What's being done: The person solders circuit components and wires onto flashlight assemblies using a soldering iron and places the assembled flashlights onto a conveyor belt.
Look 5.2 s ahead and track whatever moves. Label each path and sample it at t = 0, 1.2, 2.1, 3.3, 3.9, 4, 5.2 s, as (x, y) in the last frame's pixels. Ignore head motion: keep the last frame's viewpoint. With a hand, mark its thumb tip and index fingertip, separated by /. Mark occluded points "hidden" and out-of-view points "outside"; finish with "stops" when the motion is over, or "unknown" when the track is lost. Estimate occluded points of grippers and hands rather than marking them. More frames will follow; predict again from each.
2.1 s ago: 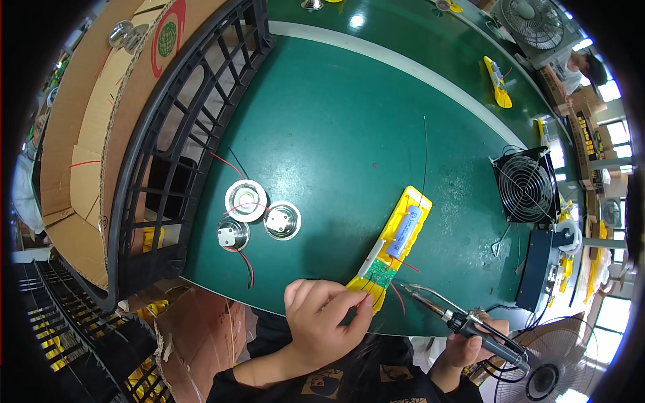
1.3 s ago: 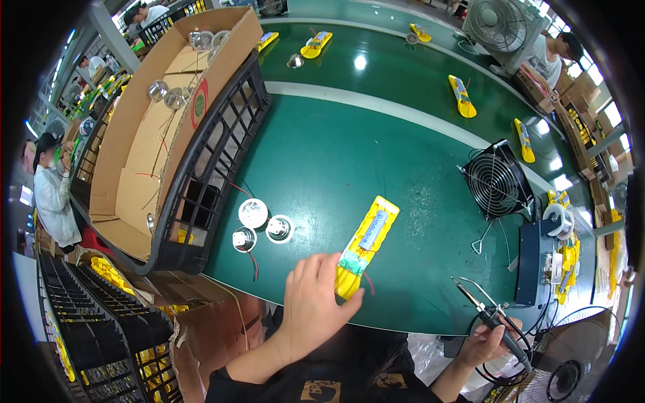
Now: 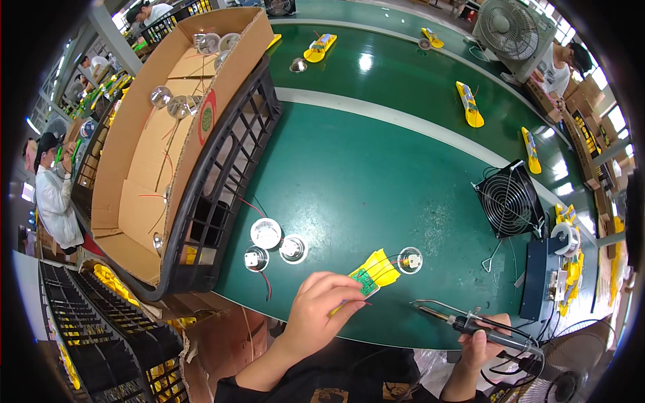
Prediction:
soldering iron: (476, 328) (449, 292) (467, 301) (479, 319) (468, 307) (457, 304) (447, 303)
yellow flashlight body with circuit board: (353, 285) (359, 290) (357, 290) (347, 297) (353, 297) stops
left hand: (358, 301)/(357, 295) (359, 304)/(356, 299) (357, 303)/(356, 298) (314, 354)/(324, 346) (356, 315)/(358, 309) stops
right hand: (481, 331)/(484, 319) (443, 293)/(451, 282) (474, 300)/(478, 288) (487, 318)/(487, 310) (473, 305)/(478, 295) (456, 305)/(463, 293) (445, 306)/(453, 291)

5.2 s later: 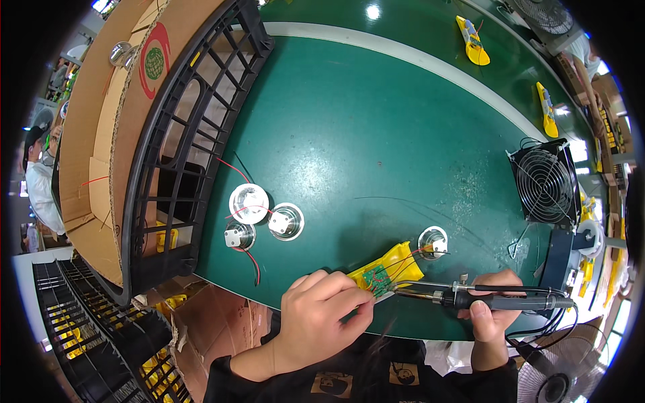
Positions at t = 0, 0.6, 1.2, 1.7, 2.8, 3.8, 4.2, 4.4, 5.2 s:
soldering iron: (472, 300) (479, 304) (504, 315) (493, 321) (481, 314) (482, 308) (492, 299) (496, 298) (497, 296)
yellow flashlight body with circuit board: (365, 282) (363, 282) (358, 279) (357, 279) outside outside stops
yellow flashlight body with circuit board: (472, 40) (472, 40) (472, 40) (472, 40) (472, 40) (449, 35) (409, 259) (404, 262) (400, 261)
silver LED reflector with wires: (433, 242) (433, 242) (433, 242) (433, 242) (422, 21) outside stops
left hand: (362, 301)/(363, 300) (363, 302)/(362, 299) (347, 302)/(347, 298) (342, 293)/(348, 284) (389, 7)/outside (424, 40)/(414, 45) (354, 256)/(341, 257) (355, 270)/(349, 253) (254, 272)/(258, 259)
right hand: (471, 307)/(479, 284) (482, 306)/(489, 286) (514, 316)/(513, 305) (503, 321)/(502, 314) (478, 312)/(480, 309) (482, 302)/(485, 297) (499, 298)/(496, 295) (505, 297)/(502, 293) (508, 297)/(505, 291)

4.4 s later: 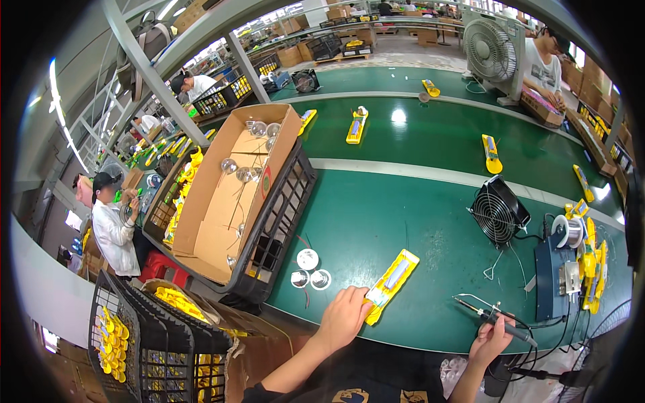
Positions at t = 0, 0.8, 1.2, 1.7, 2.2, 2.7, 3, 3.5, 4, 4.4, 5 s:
soldering iron: (494, 320) (495, 319) (497, 321) (479, 331) (458, 327) (442, 322) stops
silver LED reflector with wires: (299, 278) (299, 278) (299, 278) (343, 315) (344, 312) (346, 312) (346, 308) hidden hidden hidden hidden
left hand: (369, 304)/(365, 294) (305, 303)/(309, 294) (311, 305)/(314, 302) (357, 307)/(357, 306) (370, 316)/(369, 311) (374, 317)/(372, 312) (373, 316)/(370, 311) stops
right hand: (502, 317)/(499, 315) (505, 316)/(502, 314) (506, 317)/(503, 316) (488, 327)/(489, 326) (461, 327)/(469, 322) (443, 321)/(450, 315) (439, 320)/(438, 329) (434, 321)/(433, 329) stops

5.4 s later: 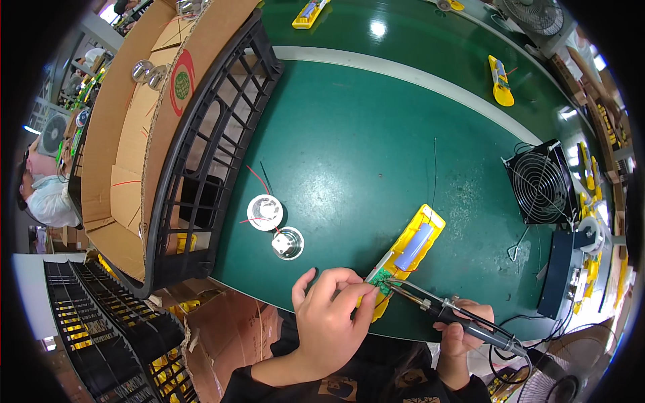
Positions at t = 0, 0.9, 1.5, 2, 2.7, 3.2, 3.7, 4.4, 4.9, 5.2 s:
soldering iron: (453, 318) (460, 321) (475, 327) (462, 320) (455, 314) (456, 315) (457, 315) (462, 318) (466, 319) (467, 321)
left hand: (370, 293)/(367, 290) (371, 294)/(370, 290) (320, 297)/(321, 286) (356, 287)/(356, 282) (359, 294)/(361, 285) stops
right hand: (455, 322)/(442, 319) (463, 330)/(449, 324) (480, 336)/(482, 317) (466, 327)/(467, 307) (458, 320)/(463, 302) (459, 319)/(456, 310) (457, 327)/(466, 304) (463, 329)/(472, 306) (471, 328)/(476, 308) (474, 329)/(478, 311)

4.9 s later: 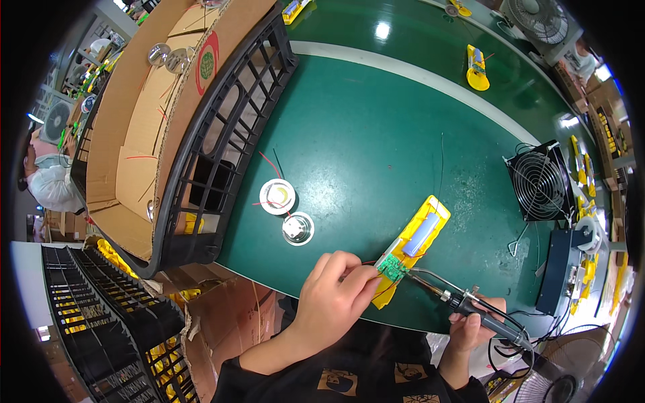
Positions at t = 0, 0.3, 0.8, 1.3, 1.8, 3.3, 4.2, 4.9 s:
soldering iron: (470, 309) (470, 311) (475, 308) (475, 309) (474, 310) (461, 314) (456, 313) (462, 315)
silver LED reflector with wires: (333, 291) (333, 291) (333, 291) (324, 280) (325, 248) hidden hidden hidden
left hand: (369, 281)/(370, 274) (364, 282)/(364, 277) (303, 305)/(300, 298) (334, 290)/(335, 277) (326, 268)/(328, 260) (366, 290)/(361, 289) stops
right hand: (474, 317)/(478, 299) (477, 319)/(480, 302) (480, 314)/(483, 301) (481, 315)/(482, 301) (481, 313)/(480, 301) (465, 316)/(462, 307) (459, 317)/(464, 302) (468, 320)/(464, 309)

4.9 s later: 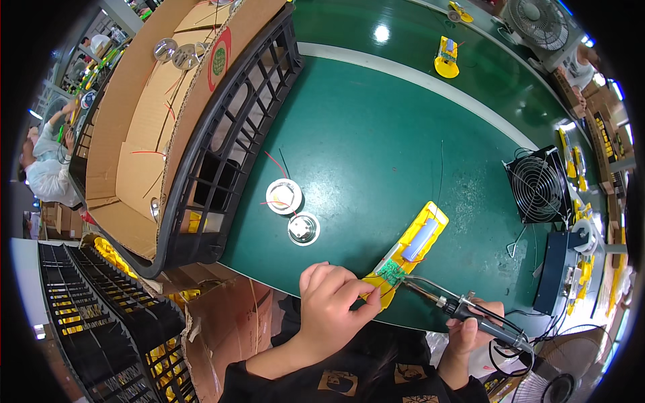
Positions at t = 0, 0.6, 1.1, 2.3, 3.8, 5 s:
soldering iron: (465, 313) (474, 315) (477, 320) hidden (490, 295) (496, 300)
yellow flashlight body with circuit board: (406, 256) (406, 256) (407, 253) (365, 12) (348, 8) (348, 8)
yellow flashlight body with circuit board: (446, 57) (446, 57) (446, 57) (446, 57) (401, 240) (390, 242)
silver LED reflector with wires: hidden (338, 290) hidden (336, 27) (317, 23) (317, 23)
silver LED reflector with wires: (283, 196) (283, 196) (283, 196) (283, 196) (283, 196) (266, 244)
left hand: (369, 290)/(366, 290) (366, 290)/(367, 285) (369, 284)/(369, 279) (367, 22)/(350, 12) (390, 248)/(372, 228) (271, 241)/(274, 223)
right hand: (471, 318)/(466, 308) (480, 323)/(481, 306) (485, 326)/(485, 311) (479, 304)/(476, 301) (499, 296)/(499, 293) (502, 297)/(501, 296)

